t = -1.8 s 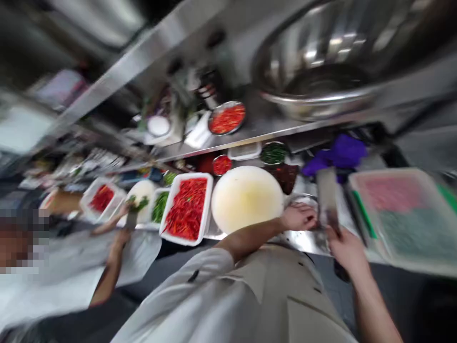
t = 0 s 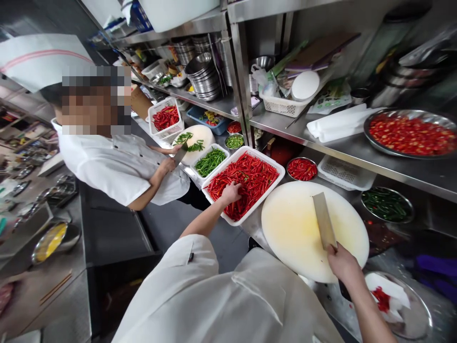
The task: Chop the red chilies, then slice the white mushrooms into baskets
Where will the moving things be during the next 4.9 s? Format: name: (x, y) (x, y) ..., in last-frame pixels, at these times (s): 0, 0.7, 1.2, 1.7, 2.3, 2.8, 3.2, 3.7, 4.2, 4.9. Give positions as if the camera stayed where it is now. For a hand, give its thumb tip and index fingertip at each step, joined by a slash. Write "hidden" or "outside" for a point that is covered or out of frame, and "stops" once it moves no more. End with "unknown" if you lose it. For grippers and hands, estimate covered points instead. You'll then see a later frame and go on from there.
steel cleaver: (324, 223) (324, 223) (335, 241) (356, 263) (301, 254) (300, 253) (299, 252) (305, 260) (312, 269) (310, 251)
handful of red chilies: hidden (233, 180) (308, 216) (312, 218) stops
left hand: (240, 198)/(241, 188) (242, 180)/(240, 174) (306, 223)/(313, 217) (298, 222)/(301, 205) (316, 193)/(310, 196) unknown
right hand: (327, 244)/(324, 247) (330, 244)/(324, 245) (335, 262)/(338, 272) (376, 303)/(369, 301) (337, 278)/(328, 275) (328, 279)/(318, 272) (331, 283)/(322, 279) (325, 289)/(321, 290) (320, 291)/(318, 291) (341, 278)/(335, 282)

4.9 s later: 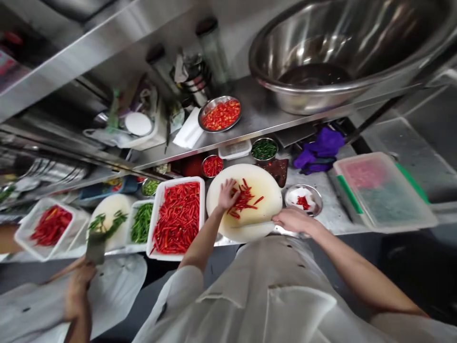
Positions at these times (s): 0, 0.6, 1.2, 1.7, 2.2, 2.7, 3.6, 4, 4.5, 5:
steel cleaver: (253, 223) (249, 215) (265, 220) (265, 222) (265, 213) (265, 204) (274, 191) (273, 191) (261, 185) (257, 182)
left hand: (240, 191)/(237, 180) (238, 190)/(242, 183) (243, 206)/(242, 204) (242, 202)/(242, 200) (243, 207)/(242, 201) (238, 201)/(242, 192) (235, 191)/(235, 187) (259, 203)/(257, 188) (258, 201)/(260, 200) (257, 204)/(259, 204)
right hand: (277, 222)/(278, 227) (268, 206)/(272, 210) (291, 221)/(287, 222) (291, 227)/(287, 225) unknown

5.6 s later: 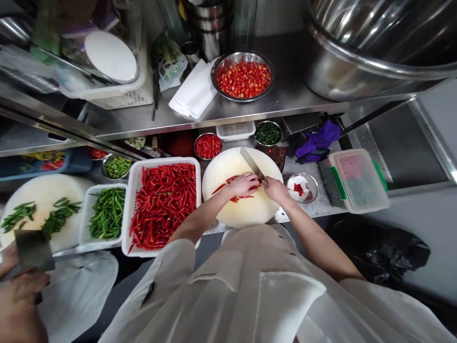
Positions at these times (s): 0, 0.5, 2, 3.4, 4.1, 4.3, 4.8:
steel cleaver: (253, 166) (252, 167) (245, 162) (242, 165) (250, 171) (255, 173) (256, 170)
handful of red chilies: (239, 186) (237, 189) (237, 187) (236, 195) (238, 187) (243, 186) (248, 184)
left hand: (256, 190)/(257, 189) (253, 192)/(255, 188) (248, 189)/(250, 187) (240, 185)/(242, 183) (242, 188)/(238, 172) (250, 192)/(244, 176) (251, 188)/(250, 181)
right hand: (263, 180)/(263, 183) (260, 181)/(260, 183) (253, 180)/(253, 181) (247, 178)/(246, 181) (257, 186)/(254, 188) (263, 186)/(260, 187) (266, 185)/(265, 186)

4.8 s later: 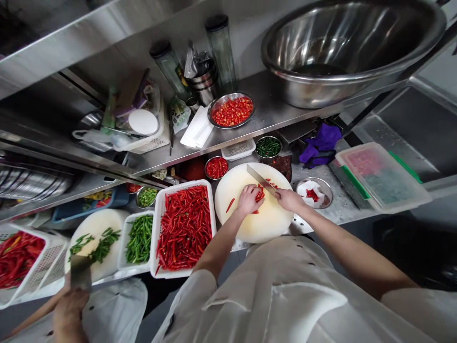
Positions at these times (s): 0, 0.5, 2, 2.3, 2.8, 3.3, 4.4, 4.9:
steel cleaver: (263, 181) (252, 178) (252, 184) (250, 185) (246, 185) (248, 185) (260, 184) (257, 185)
handful of red chilies: (258, 195) (258, 198) (256, 201) (257, 203) (256, 207) (250, 207) (253, 201) (254, 200)
left hand: (262, 200)/(260, 193) (263, 200)/(263, 197) (258, 206)/(258, 204) (256, 205)/(257, 204) (254, 205)/(256, 205) (245, 199)/(244, 195) (256, 200)/(254, 194) (260, 203)/(259, 194)
right hand: (275, 194)/(275, 196) (263, 188)/(265, 191) (263, 197)/(265, 199) (260, 198)/(263, 199) (258, 199)/(261, 200) (258, 197)/(257, 200) (272, 198)/(274, 199) (270, 197)/(271, 198)

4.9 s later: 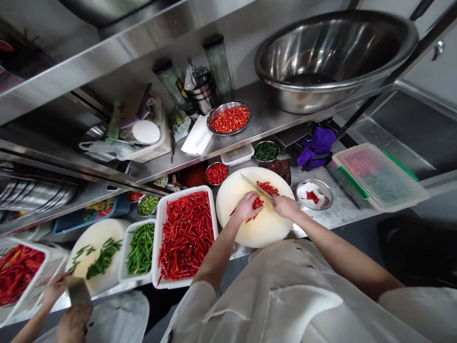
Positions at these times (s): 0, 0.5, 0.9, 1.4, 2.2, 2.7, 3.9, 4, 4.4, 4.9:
steel cleaver: (258, 189) (253, 187) (255, 184) (252, 185) (257, 188) (252, 186) (249, 187) (249, 189) (247, 188) (264, 187)
left hand: (262, 206)/(260, 197) (261, 208)/(261, 207) (260, 204)/(259, 200) (260, 207)/(260, 206) (261, 205)/(261, 203) (261, 207)/(261, 205) (258, 209)/(259, 209) (257, 209)/(258, 210) (255, 210)/(256, 211) (263, 207)/(257, 194)
right hand: (271, 200)/(272, 201) (266, 200)/(267, 202) (267, 196)/(269, 198) (265, 198)/(267, 200) (269, 199)/(273, 203) (264, 197)/(266, 199) (261, 201)/(264, 203) (260, 202)/(263, 203) (259, 201)/(261, 203) (275, 201)/(276, 202)

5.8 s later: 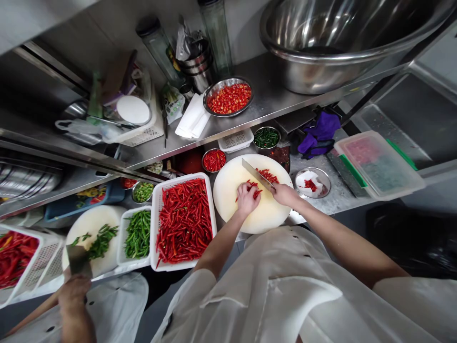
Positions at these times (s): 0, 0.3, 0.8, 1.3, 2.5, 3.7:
steel cleaver: (258, 176) (248, 175) (245, 176) (246, 174) (244, 177) (257, 181)
handful of red chilies: (253, 190) (255, 190) (256, 195) (256, 194) (255, 202) (255, 196)
right hand: (271, 189)/(271, 190) (263, 186)/(264, 188) (259, 187)/(261, 189) (258, 188)/(261, 190) (255, 190)/(258, 191) (271, 193)/(272, 193)

